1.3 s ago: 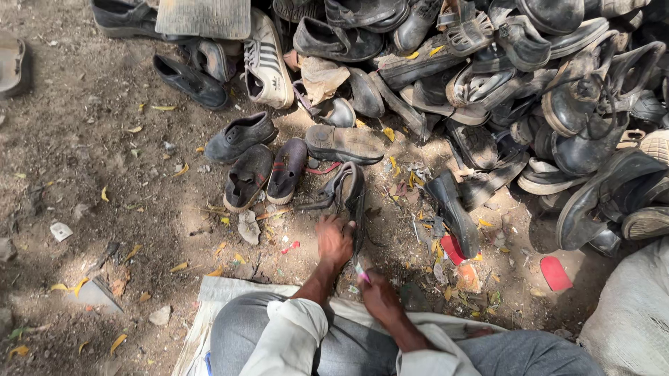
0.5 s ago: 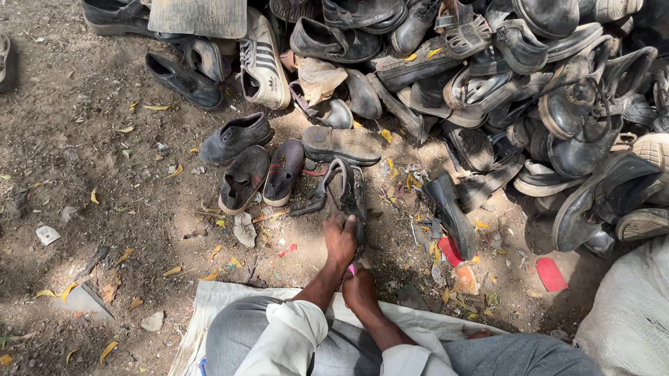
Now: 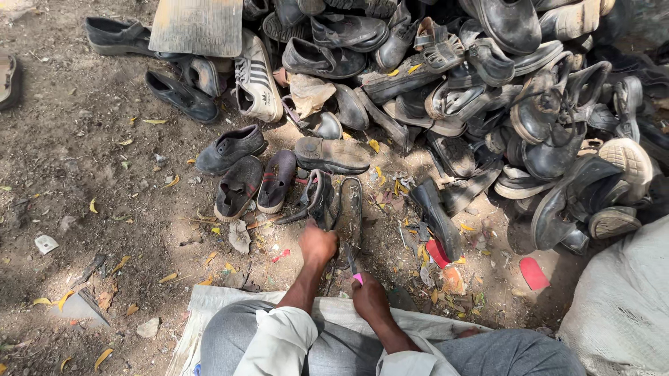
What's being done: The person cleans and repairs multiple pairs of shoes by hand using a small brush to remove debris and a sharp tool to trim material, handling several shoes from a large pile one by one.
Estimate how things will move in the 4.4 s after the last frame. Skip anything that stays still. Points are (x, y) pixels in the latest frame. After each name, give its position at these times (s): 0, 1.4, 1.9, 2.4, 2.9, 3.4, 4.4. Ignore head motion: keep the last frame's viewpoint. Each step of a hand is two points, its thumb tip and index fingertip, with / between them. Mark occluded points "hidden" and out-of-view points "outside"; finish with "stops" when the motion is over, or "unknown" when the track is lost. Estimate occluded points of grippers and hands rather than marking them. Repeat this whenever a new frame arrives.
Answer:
knife with pink handle: (353, 267) (345, 243) (349, 249) (347, 253) (349, 254) (343, 251) (339, 266)
black strap shoe upper: (319, 201) (327, 204) (333, 205) (300, 200) (306, 204) (301, 208) (291, 210)
dark shoe sole: (349, 214) (349, 214) (364, 217) (349, 219) stops
left hand: (330, 236)/(318, 228) (333, 231)/(331, 228) (333, 225)/(335, 226) (314, 224)/(300, 228) (330, 227)/(331, 219) (344, 224)/(328, 223) (341, 220)/(323, 223)
right hand: (356, 278)/(357, 274) (354, 251)/(346, 235) (357, 260)/(352, 245) (355, 267)/(351, 248) (357, 267)/(352, 248) (351, 259)/(344, 245) (349, 277)/(339, 260)

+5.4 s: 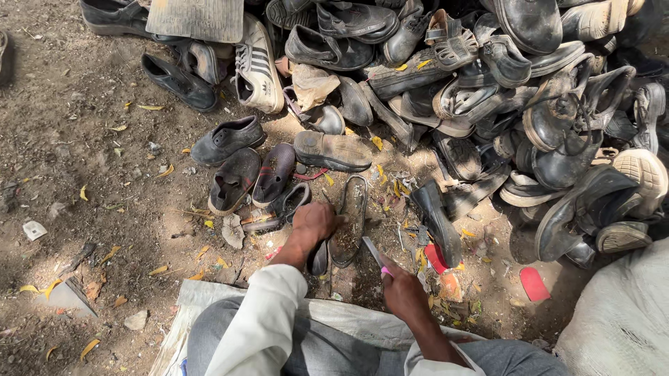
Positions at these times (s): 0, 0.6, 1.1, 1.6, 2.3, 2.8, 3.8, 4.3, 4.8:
knife with pink handle: (377, 259) (370, 272) (368, 272) (363, 261) (388, 255) (413, 241) (382, 242) (390, 243) (390, 244)
black strap shoe upper: (294, 208) (294, 235) (299, 235) (212, 233) hidden hidden hidden hidden hidden
dusty black lace-up shoe: (332, 151) (332, 151) (332, 151) (332, 151) (332, 151) (332, 151) (342, 146) (342, 208) (350, 219)
left hand: (347, 218)/(328, 222) (349, 265)/(342, 246) (340, 238)/(334, 237) (205, 223)/(202, 219) (206, 279)/(203, 274) (338, 244)/(346, 244) (322, 138)/(325, 129) (306, 206)/(318, 212) (326, 237)/(315, 230)
right hand: (384, 274)/(377, 253) (374, 285)/(373, 266) (373, 286)/(369, 266) (372, 284)/(370, 256) (391, 274)/(396, 247) (413, 262)/(418, 240) (387, 261)/(391, 236) (395, 261)/(398, 238) (395, 263)/(398, 241)

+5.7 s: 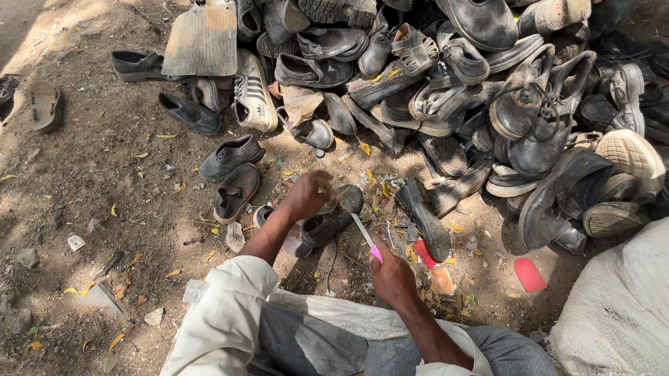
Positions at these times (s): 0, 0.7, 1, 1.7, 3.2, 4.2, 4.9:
knife with pink handle: (369, 242) (382, 233) (381, 236) (375, 238) (332, 242) (336, 255) (340, 249)
purple shoe: (280, 230) (283, 232) (247, 200) (241, 178) stops
left hand: (334, 191)/(325, 199) (268, 218)/(256, 217) (228, 198)/(216, 199) (313, 216)/(306, 212) (319, 247)/(321, 235) (324, 232)/(324, 227) (329, 233)/(328, 227)
right hand: (375, 259)/(380, 239) (383, 251)/(391, 231) (382, 253)/(389, 232) (380, 258)/(386, 237) (339, 253)/(342, 250) (338, 267)/(343, 263) (341, 259)/(347, 257)

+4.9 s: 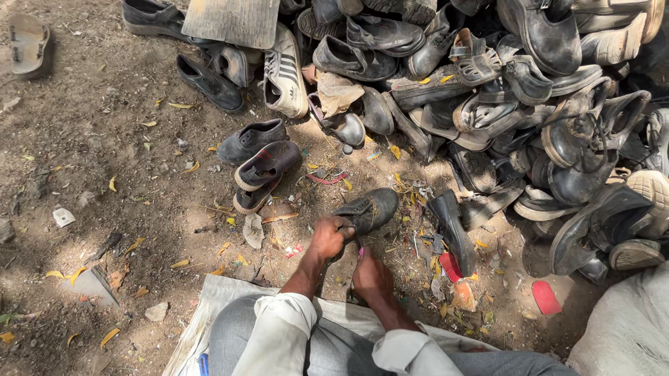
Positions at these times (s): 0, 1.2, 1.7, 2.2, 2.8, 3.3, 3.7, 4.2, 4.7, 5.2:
knife with pink handle: (360, 249) (367, 263) (368, 260) (364, 267) (359, 268) (357, 267) (358, 263) (370, 260) (363, 272) (353, 266)
dusty black lace-up shoe: (363, 214) (365, 211) (367, 212) (367, 210) (364, 208) (358, 210) (363, 213) (327, 251) (325, 246) (327, 245)
left hand: (351, 231)/(349, 224) (359, 233)/(353, 231) (372, 240)/(362, 243) (377, 233)/(365, 242) (380, 226)/(369, 232) (376, 220)/(361, 226) (348, 248)/(361, 232) (362, 249)/(361, 242) (356, 239)/(355, 234) (357, 233)/(353, 232)
right hand: (362, 260)/(365, 258) (368, 266)/(363, 268) (368, 263)/(367, 271) (363, 278)/(360, 281) (356, 273)/(350, 281) (349, 268)/(346, 268) (356, 267)/(355, 268) (370, 267)/(369, 274) (366, 280)/(365, 284) (349, 271)/(350, 273)

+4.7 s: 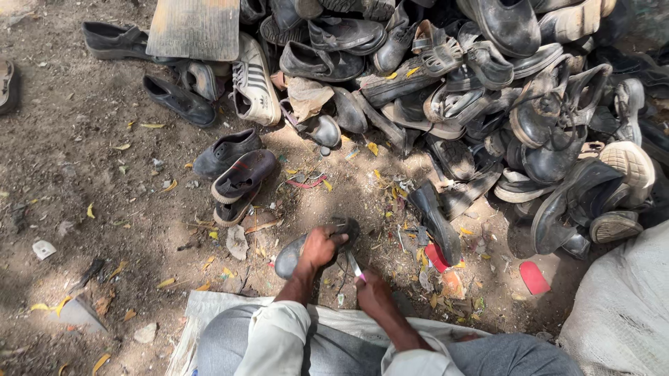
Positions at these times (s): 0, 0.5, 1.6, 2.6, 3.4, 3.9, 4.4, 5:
knife with pink handle: (356, 269) (346, 264) (347, 260) (351, 278) (351, 287) (338, 288) (339, 279) (376, 262)
dusty black lace-up shoe: (314, 248) (316, 246) (328, 245) (324, 232) (329, 228) (327, 224) (326, 228) (316, 234)
left hand: (345, 238)/(344, 232) (345, 232)/(342, 231) (343, 243)/(337, 231) (332, 215)/(332, 214) (343, 231)/(331, 212) (340, 223)/(330, 217) (330, 222)/(325, 211) (307, 226)/(305, 219)
right hand: (360, 276)/(360, 281) (343, 269)/(344, 272) (345, 262)/(348, 269) (356, 291)/(355, 299) (355, 300)/(357, 309) (330, 297)/(336, 297) (331, 279)/(331, 284) (377, 268)/(382, 270)

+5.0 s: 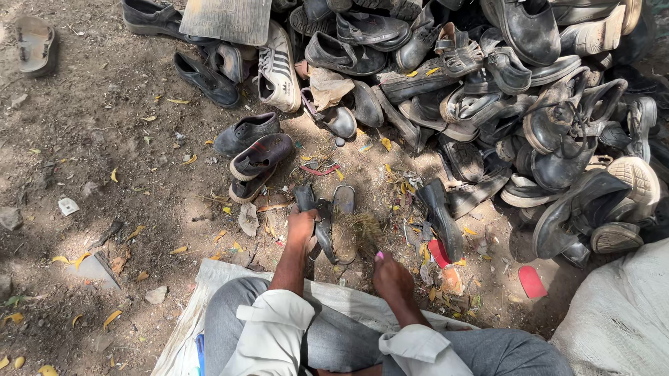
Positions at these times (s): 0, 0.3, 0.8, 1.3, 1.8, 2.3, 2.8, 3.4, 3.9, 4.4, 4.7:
knife with pink handle: (377, 253) (355, 264) (398, 242) (387, 245) (379, 253) (357, 243) (338, 207) (334, 210) (329, 217) (330, 239) (346, 234)
dusty black lace-up shoe: (322, 222) (323, 221) (361, 206) (327, 197) (308, 209) (317, 210) stops
flat grey insole: (344, 217) (344, 217) (357, 221) (370, 225) (390, 216) stops
left hand: (315, 214)/(313, 207) (320, 213)/(316, 204) (365, 229)/(372, 214) (333, 201)/(323, 182) (298, 201)/(292, 197) (340, 202)/(325, 183) (321, 198)/(319, 191) (326, 192)/(321, 194) (336, 189)/(320, 189) stops
right hand: (379, 258)/(382, 261) (358, 266)/(361, 270) (394, 251)/(394, 256) (384, 253)/(387, 251) (382, 263)/(387, 262) (360, 255)/(364, 242) (344, 213)/(342, 200) (336, 214)/(333, 204) (335, 221)/(330, 208) (338, 248)/(332, 235) (351, 243)/(343, 230)

